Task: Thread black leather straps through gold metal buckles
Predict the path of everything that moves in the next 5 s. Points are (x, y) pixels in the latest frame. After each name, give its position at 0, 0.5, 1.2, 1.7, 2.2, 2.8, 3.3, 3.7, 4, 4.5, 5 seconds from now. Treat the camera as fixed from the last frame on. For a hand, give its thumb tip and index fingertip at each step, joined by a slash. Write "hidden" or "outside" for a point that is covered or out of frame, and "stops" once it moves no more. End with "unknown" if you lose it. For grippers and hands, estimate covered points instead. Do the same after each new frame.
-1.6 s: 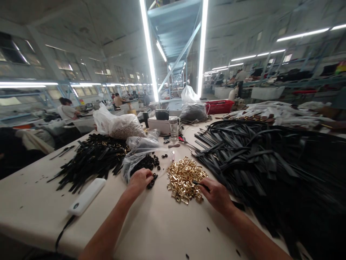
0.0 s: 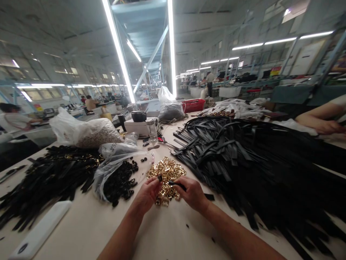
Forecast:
black leather strap: (183, 187) (182, 189) (180, 191) (180, 193) (177, 192) (181, 186) (182, 184) (182, 185) (182, 184) (180, 187) (178, 188)
small black keeper loop: (160, 178) (166, 185) (167, 188) (169, 189) (169, 185) (168, 182) (170, 180) (171, 179) (171, 179) (168, 183) (167, 185)
gold metal buckle: hidden hidden hidden hidden hidden hidden hidden (159, 186) (158, 180) (160, 179) (160, 181)
left hand: (159, 180)/(157, 179) (166, 183)/(165, 182) (167, 185)/(165, 186) (170, 189)/(167, 188) (173, 190)/(169, 191) (155, 178)/(154, 180) (159, 202)/(160, 200) (162, 187)/(161, 190) (159, 179)/(158, 183) (161, 179)/(161, 180) (160, 178)/(162, 182)
right hand: (174, 186)/(175, 186) (173, 186)/(173, 187) (170, 190)/(173, 192) (171, 191)/(172, 192) (168, 191)/(167, 184) (175, 186)/(176, 189) (176, 183)/(178, 187) (176, 183)/(174, 185) (175, 183)/(174, 185) (173, 186)/(171, 187) (171, 188)/(169, 189)

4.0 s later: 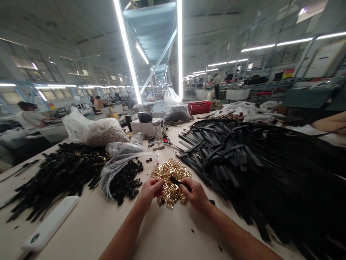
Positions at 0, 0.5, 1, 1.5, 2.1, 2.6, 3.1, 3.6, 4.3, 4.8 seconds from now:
black leather strap: (188, 187) (185, 190) (184, 191) (181, 192) (176, 188) (182, 187) (176, 188) (179, 189) stops
small black keeper loop: (176, 181) (173, 185) (172, 187) (170, 188) hidden hidden hidden hidden hidden hidden
gold metal buckle: (163, 181) (165, 181) (165, 183) (166, 182) (173, 185) (175, 185) (173, 186) stops
left hand: (165, 181)/(163, 185) (166, 180)/(166, 182) (165, 180)/(167, 184) (164, 179)/(167, 178) (169, 183)/(171, 180) (174, 190)/(173, 179) (172, 188)/(170, 186) (168, 184)/(167, 183) (171, 186)/(172, 182) (174, 187)/(174, 185)
right hand: (181, 186)/(179, 188) (178, 189)/(176, 190) (176, 191)/(174, 192) (174, 191)/(175, 196) (179, 189)/(181, 195) (179, 188)/(178, 191) (173, 188)/(176, 193) (176, 191)/(178, 197) (178, 192)/(176, 196) (175, 190)/(176, 196)

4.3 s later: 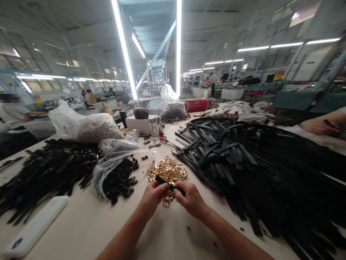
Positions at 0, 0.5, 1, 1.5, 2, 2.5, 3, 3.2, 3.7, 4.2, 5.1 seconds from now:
black leather strap: (177, 189) (176, 188) (177, 188) (173, 191) (177, 193) (176, 177) (176, 169) (180, 167) (174, 169) (173, 168) (169, 172)
gold metal buckle: (170, 186) (171, 187) (172, 187) (173, 191) (177, 193) (173, 186) (176, 183) (181, 181) (179, 183) (178, 184) (173, 186)
small black keeper loop: hidden hidden hidden hidden hidden hidden (143, 157) (143, 157) (144, 157) (145, 154) (166, 182)
left hand: (168, 184)/(169, 181) (171, 185)/(171, 183) (171, 185)/(174, 184) (170, 190)/(169, 187) (176, 197)/(174, 199) (173, 189)/(176, 189) (174, 186)/(175, 190) (151, 171)/(153, 170) (144, 159)/(145, 158) (147, 157)/(148, 158) (169, 183)/(167, 181)
right hand: (175, 190)/(174, 195) (172, 189)/(173, 194) (174, 187)/(179, 195) (174, 188)/(180, 198) (183, 180)/(181, 182) (171, 191)/(168, 189) (176, 182)/(172, 183) (181, 179)/(177, 182) (179, 182)/(177, 187) (177, 184)/(176, 189) (173, 185)/(174, 192)

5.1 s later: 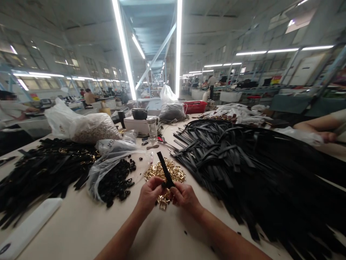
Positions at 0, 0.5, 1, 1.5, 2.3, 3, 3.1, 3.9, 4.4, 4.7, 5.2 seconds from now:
black leather strap: (167, 174) (166, 175) (164, 176) (165, 175) (166, 173) (160, 179) (161, 180) (160, 178) (157, 185) stops
left hand: (167, 185)/(164, 184) (165, 185)/(165, 182) (164, 183)/(163, 184) (169, 189)/(166, 187) (167, 184)/(165, 185) (166, 184)/(167, 183) (167, 185)/(168, 184) (164, 185)/(164, 185) (166, 191)/(170, 187) (167, 191)/(171, 186) (170, 191)/(173, 187)

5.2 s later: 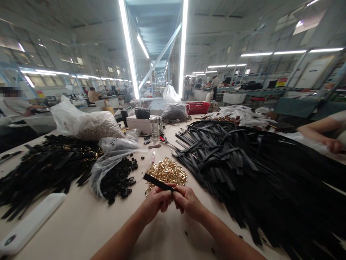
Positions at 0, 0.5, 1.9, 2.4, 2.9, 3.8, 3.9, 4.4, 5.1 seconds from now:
black leather strap: (159, 183) (160, 186) (156, 181) (93, 162) hidden hidden hidden hidden hidden
black leather strap: hidden hidden hidden hidden hidden hidden hidden (197, 170) (169, 192)
left hand: (171, 191)/(175, 186) (165, 185)/(167, 184) (166, 191)/(169, 186) (91, 160)/(94, 162) (53, 154)/(41, 153) (155, 187)/(155, 177) (155, 185)/(155, 176) (155, 183)/(155, 176) (156, 182)/(156, 180)
right hand: (172, 192)/(166, 192) (174, 194)/(176, 202) unknown

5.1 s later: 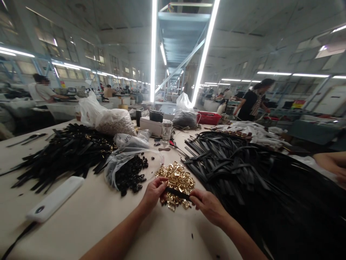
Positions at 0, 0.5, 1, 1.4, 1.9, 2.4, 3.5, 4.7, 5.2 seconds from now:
black leather strap: (180, 194) (179, 193) (187, 190) (185, 188) (183, 196) (184, 196) (177, 192) (182, 195) (183, 198)
left hand: (168, 183)/(168, 181) (168, 182)/(167, 179) (182, 206)/(181, 199) (179, 204)/(178, 201) (173, 194)/(172, 195) (172, 193)/(174, 196) (166, 185)/(165, 188) (168, 184)/(166, 189) (173, 191)/(172, 198)
right hand: (190, 197)/(189, 201) (175, 197)/(175, 197) (191, 181)/(188, 178) (192, 179)/(189, 175) (178, 199)/(176, 194) (178, 198)/(177, 195) (180, 196)/(178, 193) (187, 194)/(187, 203) (177, 200)/(177, 197)

